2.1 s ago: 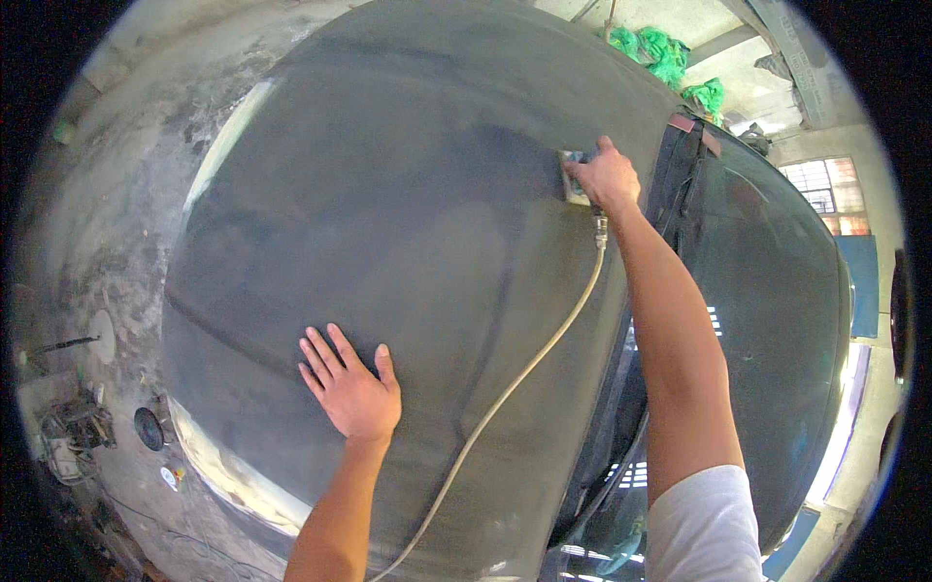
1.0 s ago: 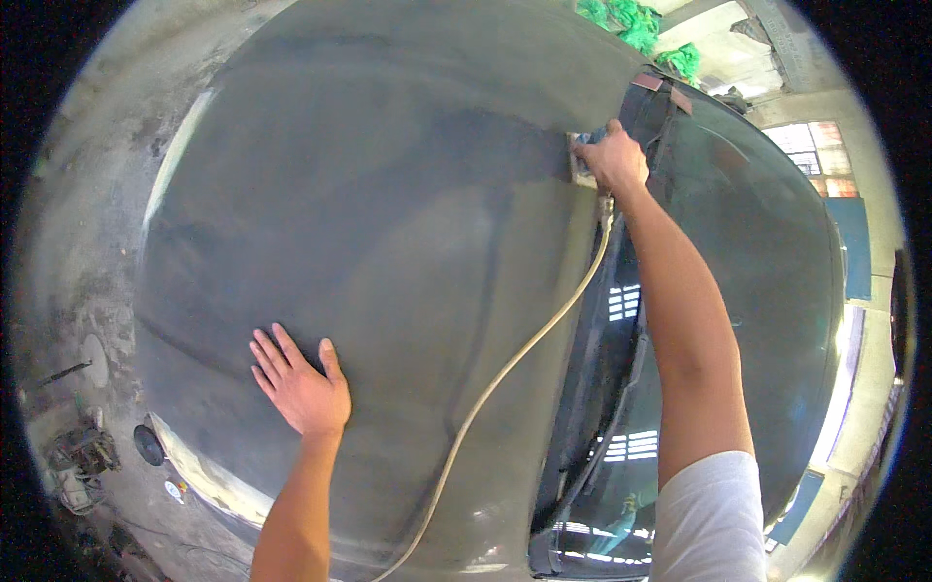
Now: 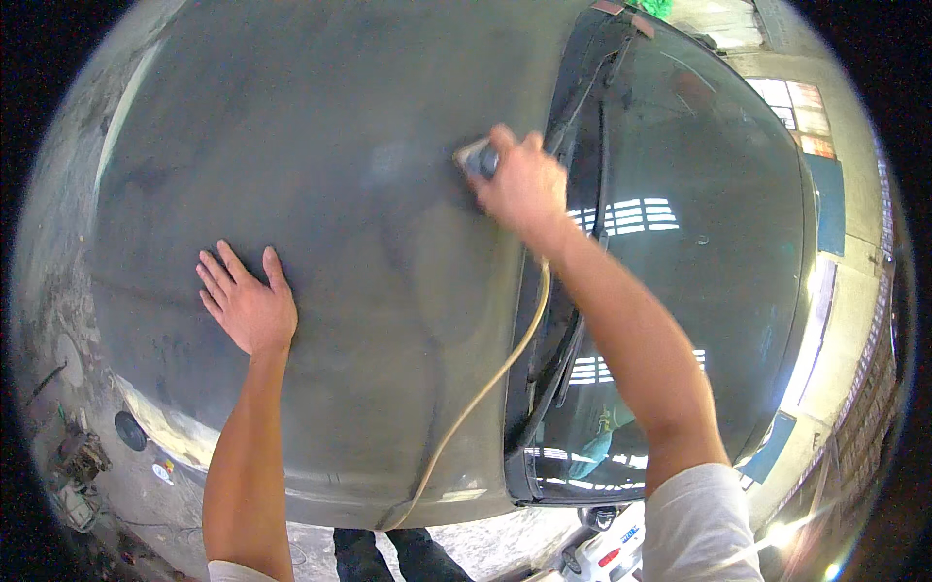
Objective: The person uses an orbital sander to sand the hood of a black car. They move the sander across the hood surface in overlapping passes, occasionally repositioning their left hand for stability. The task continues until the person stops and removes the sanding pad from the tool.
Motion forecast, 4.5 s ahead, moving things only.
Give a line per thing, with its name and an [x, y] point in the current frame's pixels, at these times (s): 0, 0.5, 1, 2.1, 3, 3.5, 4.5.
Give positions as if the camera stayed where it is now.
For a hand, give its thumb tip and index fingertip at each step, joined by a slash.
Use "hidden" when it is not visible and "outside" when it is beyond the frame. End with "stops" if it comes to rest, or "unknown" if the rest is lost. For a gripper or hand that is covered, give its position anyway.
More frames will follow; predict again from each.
blue pneumatic orbital sander with air hose: [479, 162] [462, 267] [429, 107] [414, 155] [344, 131] [403, 106] [469, 335]
right hand: [477, 179]/[498, 148] [458, 286]/[470, 244] [409, 108]/[446, 77] [402, 173]/[429, 135] [338, 150]/[362, 110] [391, 113]/[419, 74] [466, 354]/[484, 317]

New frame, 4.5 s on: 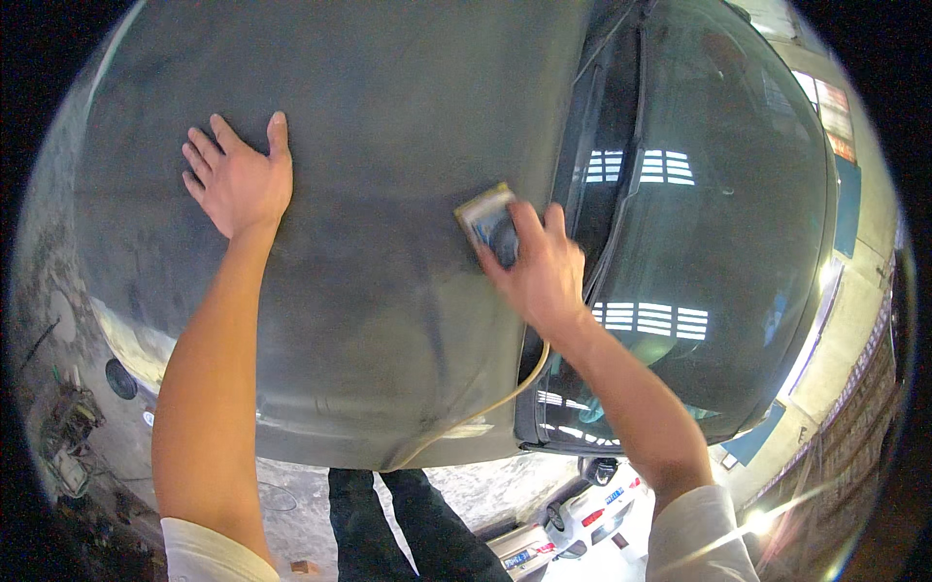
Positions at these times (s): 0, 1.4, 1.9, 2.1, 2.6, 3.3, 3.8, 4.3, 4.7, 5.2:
blue pneumatic orbital sander with air hose: [495, 230] [480, 316] [471, 387] [438, 366] [427, 359] [355, 351] [457, 357] [457, 381] [467, 380] [491, 393]
left hand: [276, 119]/[207, 115] [315, 127]/[272, 74] [323, 376]/[287, 344] [313, 363]/[289, 329] [268, 334]/[241, 299] [256, 327]/[229, 291] [270, 329]/[244, 287] [281, 342]/[256, 295] stops
right hand: [490, 253]/[514, 211] [470, 326]/[498, 302] [448, 396]/[489, 373] [415, 374]/[458, 343] [416, 365]/[449, 340] [354, 358]/[376, 332] [452, 363]/[495, 350] [447, 387]/[493, 370] [458, 384]/[503, 372] [474, 388]/[523, 381]

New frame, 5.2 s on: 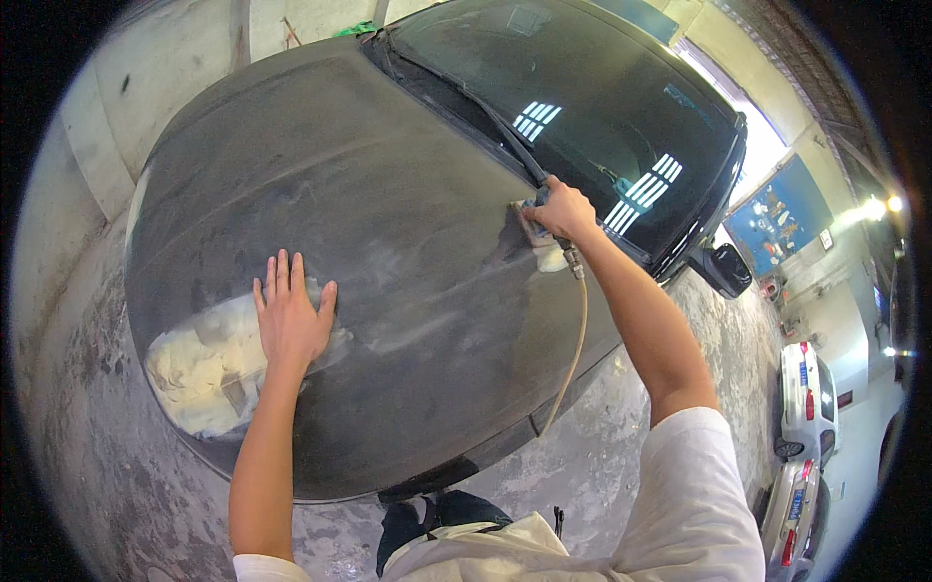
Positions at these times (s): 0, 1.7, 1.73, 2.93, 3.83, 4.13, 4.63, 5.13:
blue pneumatic orbital sander with air hose: [539, 217] [295, 227] [307, 228] [661, 445] outside outside outside outside
yellow-backed sanding pad: hidden hidden hidden [638, 479] outside outside outside outside
left hand: [326, 285]/[291, 255] [287, 297]/[265, 286] [288, 298]/[264, 286] [655, 479]/[656, 452] outside outside outside outside
right hand: [518, 216]/[543, 185] [281, 235]/[288, 193] [297, 236]/[304, 193] [686, 436]/[675, 418] outside/[628, 569] outside outside outside

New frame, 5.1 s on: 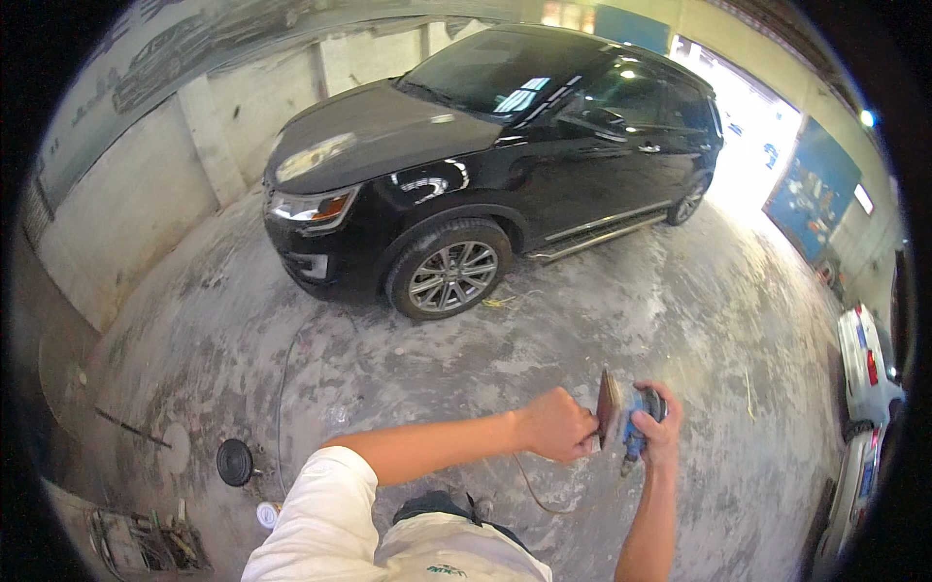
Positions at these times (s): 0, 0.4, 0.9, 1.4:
blue pneumatic orbital sander with air hose: [629, 416] [611, 422] [513, 419] [479, 418]
yellow-backed sanding pad: [594, 434] [565, 419] [491, 378] [460, 356]
left hand: [588, 438]/[577, 431] [532, 426]/[524, 416] [471, 380]/[464, 368] [436, 351]/[469, 316]
right hand: [636, 417]/[640, 387] [613, 429]/[622, 395] [505, 439]/[520, 376] [463, 421]/[478, 378]

